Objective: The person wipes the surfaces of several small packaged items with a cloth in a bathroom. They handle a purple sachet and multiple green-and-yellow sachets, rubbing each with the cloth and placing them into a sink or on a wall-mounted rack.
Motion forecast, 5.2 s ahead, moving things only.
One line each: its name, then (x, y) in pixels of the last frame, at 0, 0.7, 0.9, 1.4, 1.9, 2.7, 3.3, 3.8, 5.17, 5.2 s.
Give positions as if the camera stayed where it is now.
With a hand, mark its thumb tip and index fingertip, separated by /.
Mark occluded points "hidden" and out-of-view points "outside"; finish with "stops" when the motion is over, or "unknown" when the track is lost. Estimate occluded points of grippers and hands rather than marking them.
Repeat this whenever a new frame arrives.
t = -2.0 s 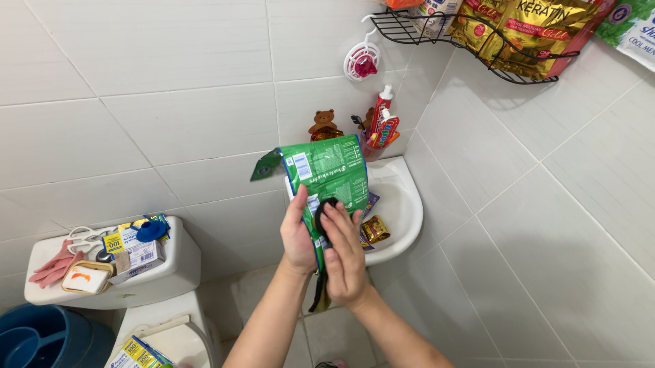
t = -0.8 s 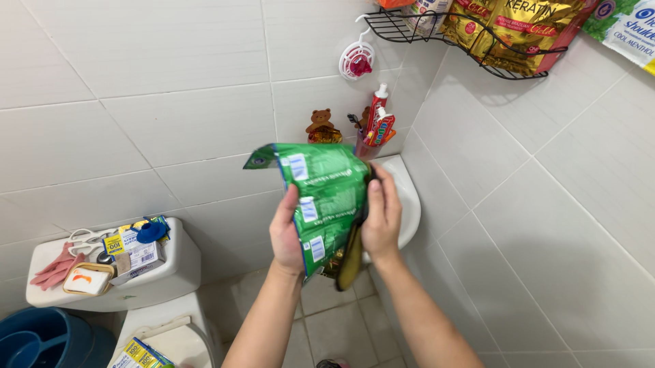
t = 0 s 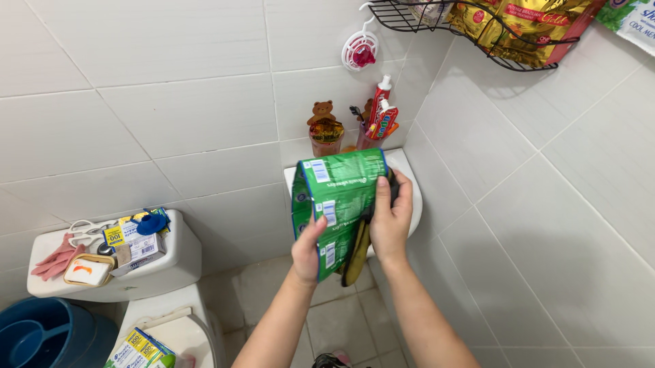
green Head & Shoulders sachet strip: (341, 189) (327, 201) (318, 195) (310, 174) (323, 167) (318, 187) (312, 165) (310, 164) (317, 175) (316, 175)
olive-yellow cloth with black trim: (360, 240) (359, 237) (349, 246) (297, 217) (310, 229) (346, 234) (312, 211) (323, 205) (310, 222) (310, 222)
left hand: (322, 217)/(337, 189) (315, 204)/(344, 187) (308, 197)/(334, 179) (266, 174)/(304, 167) (289, 189)/(316, 174) (313, 202)/(325, 169) (279, 176)/(316, 166) (296, 192)/(329, 171) (281, 185)/(315, 174) (281, 186)/(314, 174)
right hand: (385, 179)/(384, 170) (347, 157)/(344, 143) (328, 186)/(326, 152) (296, 264)/(295, 212) (306, 236)/(302, 185) (344, 166)/(336, 145) (314, 241)/(307, 202) (321, 206)/(315, 169) (311, 243)/(302, 201) (310, 245)/(300, 203)

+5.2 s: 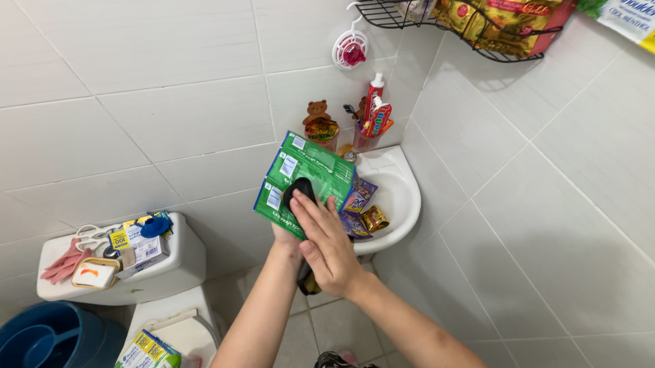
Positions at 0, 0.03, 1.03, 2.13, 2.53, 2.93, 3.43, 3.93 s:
green Head & Shoulders sachet strip: (312, 176) (312, 176) (299, 213) (306, 214) (295, 207) (281, 214) (275, 202) (292, 197)
olive-yellow cloth with black trim: (302, 220) (302, 220) (311, 213) (347, 231) (346, 233) (335, 233) (308, 250) (340, 244)
left hand: (277, 187)/(310, 175) (277, 188)/(310, 175) (288, 203)/(312, 180) (296, 205)/(321, 190) (274, 193)/(302, 180) (278, 195)/(293, 184) (271, 195)/(289, 181) (296, 203)/(328, 188)
right hand: (303, 241)/(294, 200) (302, 242)/(292, 202) (299, 203)/(292, 170) (332, 188)/(327, 154) (345, 185)/(336, 160) (341, 187)/(330, 168) (306, 223)/(301, 198) (324, 182)/(327, 156)

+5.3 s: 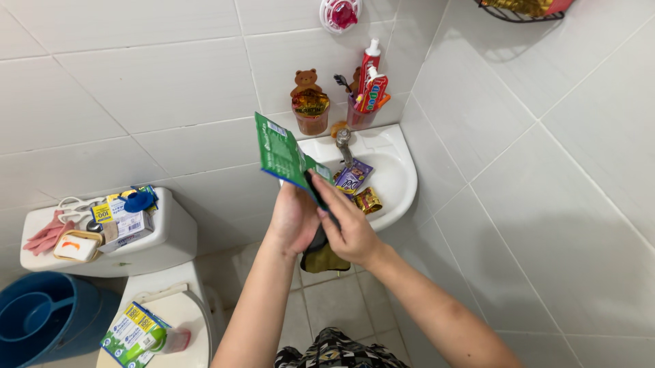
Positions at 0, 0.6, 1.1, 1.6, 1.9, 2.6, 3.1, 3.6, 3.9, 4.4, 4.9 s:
green Head & Shoulders sachet strip: (289, 158) (336, 198) (331, 189) (339, 176) (344, 163) (356, 192) (345, 177) (318, 156) (309, 158) (307, 168) (315, 186)
olive-yellow cloth with black trim: (322, 243) (373, 231) (376, 213) (344, 160) (333, 189) (392, 204) (402, 184) (375, 187) stops
left hand: (291, 163)/(320, 161) (312, 183)/(318, 177) (309, 187)/(328, 172) (311, 178)/(340, 161) (289, 169)/(325, 160) (325, 173)/(362, 163) (300, 156)/(332, 142) (272, 135)/(308, 122) (263, 126)/(304, 117) (255, 126)/(307, 125) (274, 141)/(322, 147)
right hand: (322, 210)/(317, 177) (380, 172)/(370, 173) (401, 163)/(391, 162) (367, 178)/(347, 145) (329, 216)/(313, 184) (388, 147)/(376, 147) (394, 139)/(391, 145) (375, 157)/(378, 147) (368, 155)/(366, 149) (366, 175)/(353, 173) (362, 214)/(354, 207)

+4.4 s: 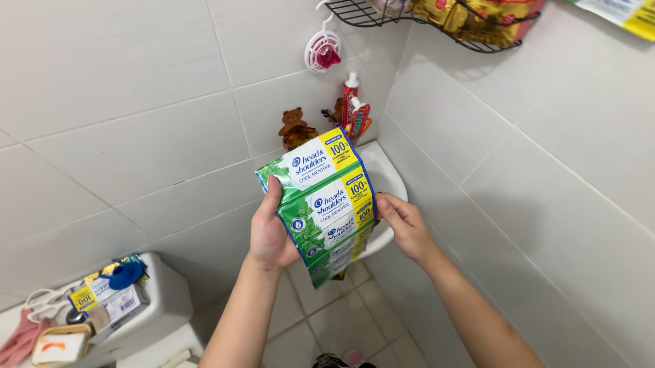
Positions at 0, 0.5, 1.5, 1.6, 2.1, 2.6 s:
green Head & Shoulders sachet strip: (325, 206) (339, 223) (492, 322) (502, 325) (530, 313) (488, 278)
left hand: (273, 176)/(323, 165) (294, 188)/(342, 184) (459, 223)/(498, 253) (465, 228)/(508, 260) (501, 299)/(506, 296) (476, 237)/(486, 232)
right hand: (382, 202)/(364, 200) (389, 241)/(376, 234) (527, 333)/(518, 301) (538, 336)/(530, 303) (583, 324)/(585, 290) (579, 288)/(556, 270)

